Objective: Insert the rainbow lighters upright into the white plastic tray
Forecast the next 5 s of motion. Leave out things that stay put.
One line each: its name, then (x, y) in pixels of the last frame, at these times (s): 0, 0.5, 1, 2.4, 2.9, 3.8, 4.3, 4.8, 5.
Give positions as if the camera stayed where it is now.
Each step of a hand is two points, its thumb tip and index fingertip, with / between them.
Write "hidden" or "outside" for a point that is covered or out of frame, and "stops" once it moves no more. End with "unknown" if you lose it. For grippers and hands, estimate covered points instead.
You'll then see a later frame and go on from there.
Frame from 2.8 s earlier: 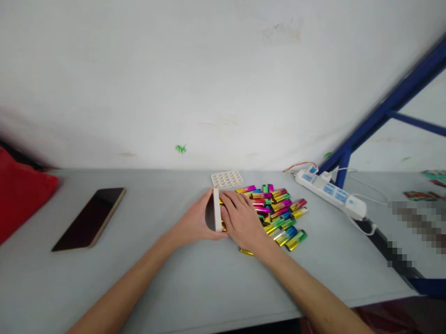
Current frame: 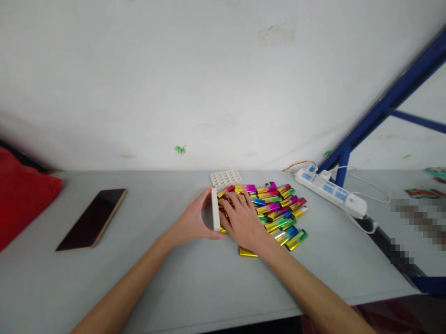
white plastic tray: (215, 209) (210, 209) (204, 207) (207, 205) (207, 206) (201, 205) (188, 190) (188, 186) (188, 187)
left hand: (226, 239)/(220, 187) (220, 238)/(213, 186) (214, 236)/(209, 185) (216, 230)/(206, 183) (215, 233)/(208, 184) (208, 230)/(202, 182) (200, 204)/(183, 172) (193, 199)/(186, 182) (190, 198)/(187, 187)
right hand: (220, 212)/(217, 203) (221, 212)/(218, 203) (217, 217)/(216, 209) (210, 223)/(206, 210) (209, 223)/(207, 212) (210, 223)/(211, 215) stops

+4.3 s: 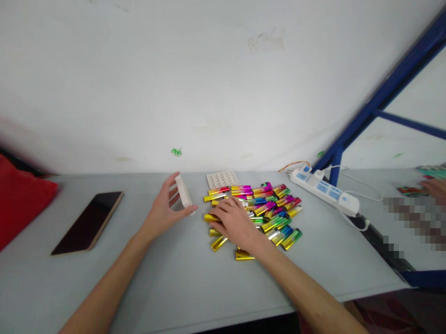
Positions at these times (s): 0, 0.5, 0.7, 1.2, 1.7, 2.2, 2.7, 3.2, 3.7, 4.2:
white plastic tray: (184, 192) (185, 188) (185, 189) (184, 181) stops
white plastic tray: (222, 180) (222, 180) (222, 180) (222, 180) (222, 180) (225, 178) (225, 179) (222, 176) (186, 200) (185, 215)
left hand: (197, 206)/(179, 174) (190, 200)/(183, 184) (187, 200)/(185, 189) (185, 190)/(185, 181) (193, 190)/(194, 180) (217, 183)/(213, 181) (220, 185)/(214, 182) (217, 182)/(207, 178) (175, 213)/(161, 207) (174, 229)/(167, 219)

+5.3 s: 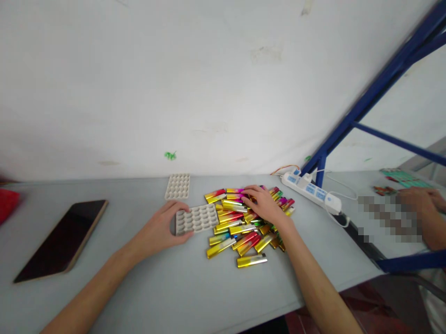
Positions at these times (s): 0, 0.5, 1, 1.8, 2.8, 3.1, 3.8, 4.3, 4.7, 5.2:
magenta and gold lighter: (237, 191) (242, 191) (238, 196) (214, 207) (194, 209) (189, 210) (186, 207) stops
left hand: (190, 230)/(188, 215) (196, 231)/(195, 212) (189, 233)/(187, 207) (192, 236)/(188, 212) (192, 236)/(189, 211) (192, 237)/(188, 213) (193, 237)/(182, 222) (191, 234)/(179, 222) (190, 235)/(178, 222) (191, 234)/(181, 218)
right hand: (242, 197)/(240, 194) (248, 193)/(247, 191) (241, 189)/(238, 187) (206, 206)/(216, 219) (193, 210)/(196, 214) (190, 213)/(189, 210) (189, 212)/(189, 209) (214, 208)/(209, 213) (220, 234)/(220, 225) (223, 243)/(224, 234)

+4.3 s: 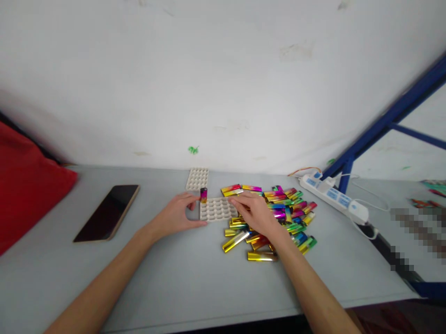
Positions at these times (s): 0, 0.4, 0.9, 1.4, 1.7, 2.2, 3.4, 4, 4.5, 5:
white plastic tray: (218, 210) (218, 209) (218, 210) (217, 210) (217, 210) (217, 209) (209, 213) (208, 213) (219, 208) (219, 209)
silver and gold lighter: (236, 240) (236, 240) (232, 232) (235, 198) (237, 200) (236, 199) (210, 204) (204, 202) stops
right hand: (231, 201)/(226, 206) (235, 226)/(235, 219) (238, 236)/(239, 227) (238, 191)/(238, 189) (231, 192)/(228, 194) (229, 197)/(240, 214) (206, 206)/(205, 203) (206, 204)/(209, 203) (269, 193)/(266, 190) (272, 199)/(268, 196)

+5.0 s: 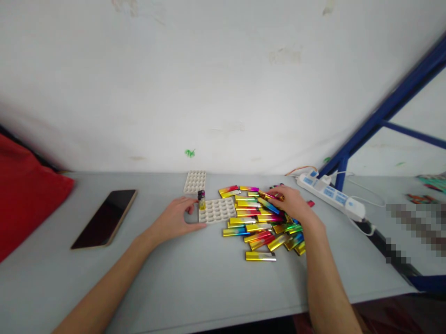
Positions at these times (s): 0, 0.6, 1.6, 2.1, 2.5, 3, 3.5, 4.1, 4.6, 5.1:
white plastic tray: (217, 211) (217, 211) (215, 211) (214, 212) (213, 214) (212, 215) (208, 215) (218, 210) stops
red and gold lighter: (270, 197) (269, 188) (226, 205) (222, 205) (218, 205) (207, 207) (203, 206) stops
green and gold lighter: hidden hidden (272, 194) (272, 194) (272, 194) (272, 194) (272, 194) (275, 191) (272, 187) (235, 193)
right hand: (269, 199)/(265, 196) (268, 182)/(269, 180) (228, 189)/(223, 214) unknown

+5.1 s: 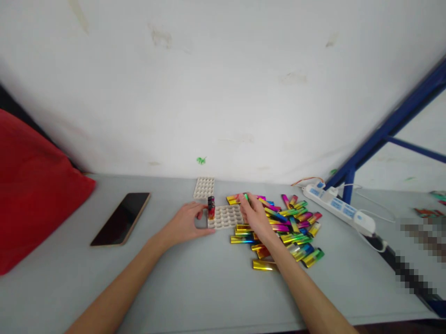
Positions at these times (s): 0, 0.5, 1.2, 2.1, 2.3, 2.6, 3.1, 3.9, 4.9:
green and gold lighter: (245, 199) (234, 213) (215, 217) stops
blue and gold lighter: (242, 239) (242, 239) (242, 239) (242, 239) (242, 239) (242, 239) (242, 239) (242, 239) (239, 201)
left hand: (215, 231)/(203, 220) (213, 231)/(203, 220) (213, 231)/(204, 220) (210, 228)/(207, 213) (208, 228)/(207, 212) (211, 228)/(206, 211) (213, 230)/(207, 213) (214, 222)/(210, 208) (203, 192)/(202, 212)
right hand: (238, 194)/(238, 203) (225, 207)/(227, 218) (214, 218)/(211, 218) (240, 205)/(237, 211) (264, 197)/(258, 202) (305, 206)/(297, 208) (317, 223)/(314, 219) (242, 248)/(240, 239) (237, 195)/(235, 207)

